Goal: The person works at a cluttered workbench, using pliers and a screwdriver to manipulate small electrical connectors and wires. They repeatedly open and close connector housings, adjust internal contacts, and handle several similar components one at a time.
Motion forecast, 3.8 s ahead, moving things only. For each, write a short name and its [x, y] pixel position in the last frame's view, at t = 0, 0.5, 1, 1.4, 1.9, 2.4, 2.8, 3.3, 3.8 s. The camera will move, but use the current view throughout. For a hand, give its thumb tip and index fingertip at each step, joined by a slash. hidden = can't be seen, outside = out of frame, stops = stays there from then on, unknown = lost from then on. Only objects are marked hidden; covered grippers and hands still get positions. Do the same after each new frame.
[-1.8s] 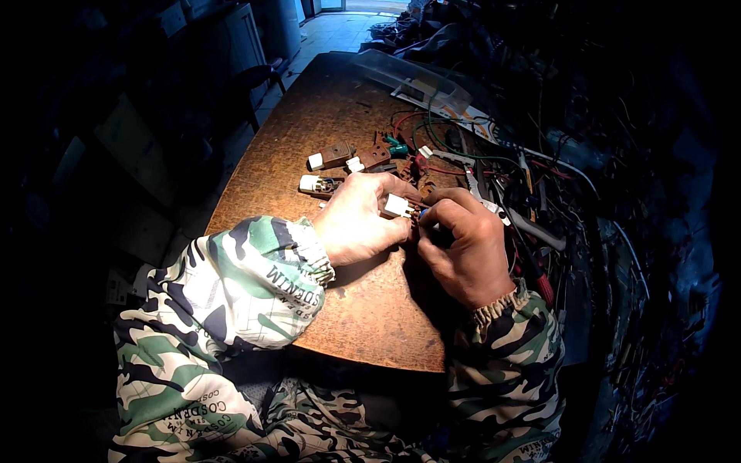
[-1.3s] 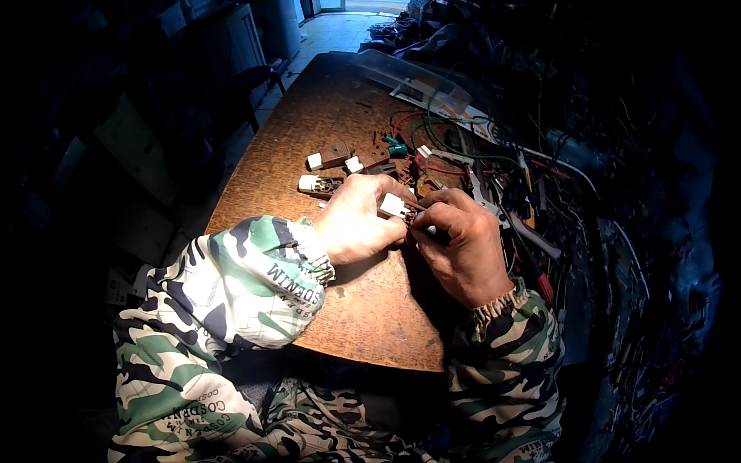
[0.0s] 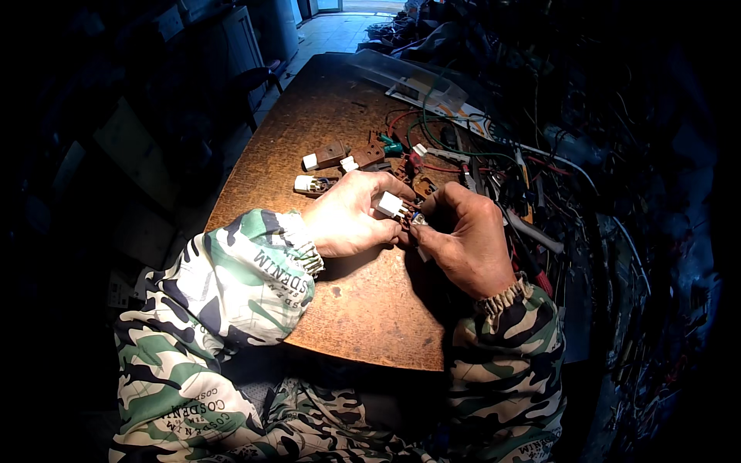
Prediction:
left hand: [402, 231]/[411, 201] [403, 227]/[411, 202] [403, 229]/[404, 207] [408, 234]/[406, 207] [406, 228]/[402, 210] [403, 217]/[395, 204] [402, 212]/[402, 208] [402, 185]/[403, 206] [400, 196]/[398, 208]
right hand: [418, 228]/[428, 217] [416, 226]/[429, 214] [411, 233]/[413, 222] [419, 230]/[414, 222] [413, 225]/[423, 206] stops

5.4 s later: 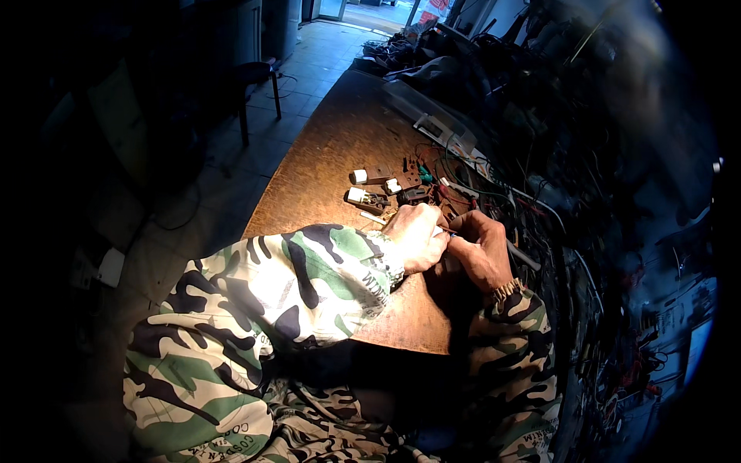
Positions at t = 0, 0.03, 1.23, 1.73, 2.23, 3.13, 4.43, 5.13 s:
brown and white connector on black cord: [445, 233] [443, 230] [433, 266] [432, 267] [440, 268] [426, 263] [428, 253] [428, 248]
left hand: [446, 235]/[438, 223] [444, 233]/[437, 223] [428, 267]/[422, 264] [433, 267]/[428, 267] [421, 260]/[417, 265] [433, 245]/[427, 252] [437, 232]/[428, 246] [442, 219]/[428, 245]
right hand: [446, 237]/[449, 228] [447, 236]/[449, 227] [485, 232]/[484, 227] unknown

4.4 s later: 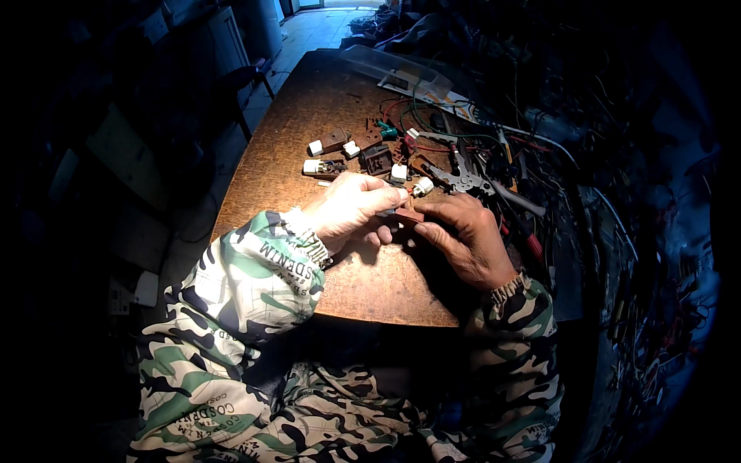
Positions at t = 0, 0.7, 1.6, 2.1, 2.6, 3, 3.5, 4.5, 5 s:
brown and white connector on black cord: [402, 215] [401, 210] [400, 223] [395, 230] [391, 229] [400, 229] [393, 229] [408, 234] [410, 228]
tiny brass screw: hidden hidden hidden hidden hidden hidden [418, 206] [407, 220] [425, 190]
left hand: [404, 190]/[403, 207] [406, 173]/[404, 206] [407, 233]/[405, 215] [401, 241]/[398, 224] [399, 240]/[393, 225] [393, 241]/[386, 226] [399, 240]/[391, 221] [401, 242]/[403, 229] [406, 240]/[409, 224]
right hand: [416, 230]/[417, 210] [423, 214]/[417, 206] [412, 237]/[426, 220] [424, 242]/[430, 218] [421, 201]/[422, 186] [410, 195]/[411, 183] [423, 205]/[414, 207] [416, 221]/[409, 222] [438, 184]/[426, 186]

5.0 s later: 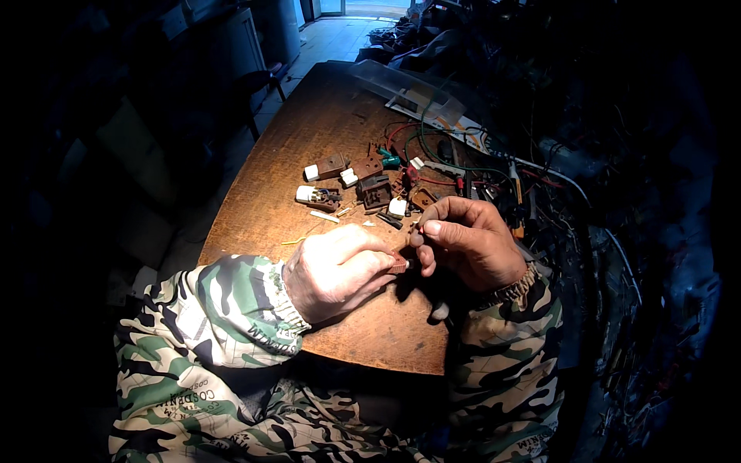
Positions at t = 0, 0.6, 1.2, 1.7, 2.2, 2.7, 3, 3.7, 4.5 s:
brown and white connector on black cord: [398, 265] [401, 266] [399, 266] [399, 265] [400, 267] [396, 269] [398, 269] [394, 261] [385, 259]
tiny brass screw: [418, 227] [453, 199] [424, 210] [422, 212] hidden hidden hidden hidden hidden
left hand: [393, 276]/[396, 262] [397, 278]/[396, 264] [392, 278]/[390, 264] [396, 277]/[394, 265] [395, 277]/[393, 263] [390, 276]/[389, 263] [387, 279]/[390, 264] [388, 275]/[391, 253] [384, 270]/[390, 246]
right hand: [432, 222]/[420, 223] [464, 194]/[450, 187] [428, 214]/[435, 185] [423, 217]/[430, 190] [412, 261]/[403, 251] [413, 267]/[400, 256] [416, 269]/[402, 258] [408, 258]/[397, 235] [409, 269]/[405, 235]

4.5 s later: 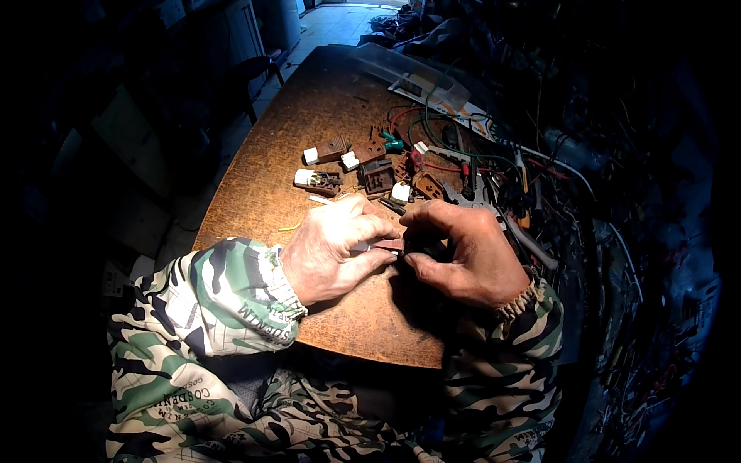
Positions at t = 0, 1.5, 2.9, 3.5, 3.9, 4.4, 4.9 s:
brown and white connector on black cord: [387, 247] [395, 232] [395, 237] [393, 236] [393, 233] [392, 237] [387, 242]
left hand: [386, 258]/[393, 233] [390, 233]/[389, 220] [393, 246]/[394, 228] [391, 245]/[394, 226] [389, 244]/[395, 224] [390, 250]/[389, 228] [387, 253]/[382, 234]
right hand: [412, 257]/[408, 222] [523, 273]/[538, 264] [433, 339]/[442, 317] [425, 332]/[436, 318] [427, 331]/[439, 317] [423, 342]/[441, 326] [412, 355]/[423, 346]

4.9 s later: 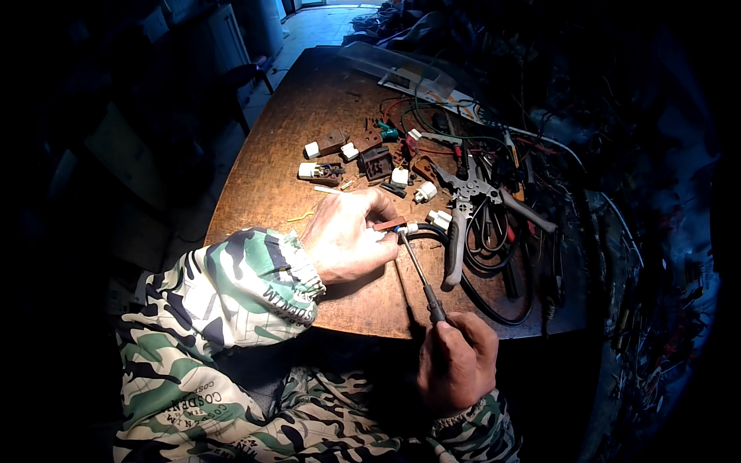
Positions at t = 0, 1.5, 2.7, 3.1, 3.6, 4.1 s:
brown and white connector on black cord: [390, 227] [380, 237] [378, 241] [371, 245] [381, 245] [381, 246]
left hand: [391, 236]/[384, 220] [381, 241]/[380, 226] [379, 246]/[374, 230] [387, 248]/[382, 231] stops
right hand: [427, 334]/[438, 320] [427, 351]/[445, 331] [421, 354]/[450, 336] [428, 348]/[456, 330] [423, 346]/[465, 329] [430, 353]/[459, 334]

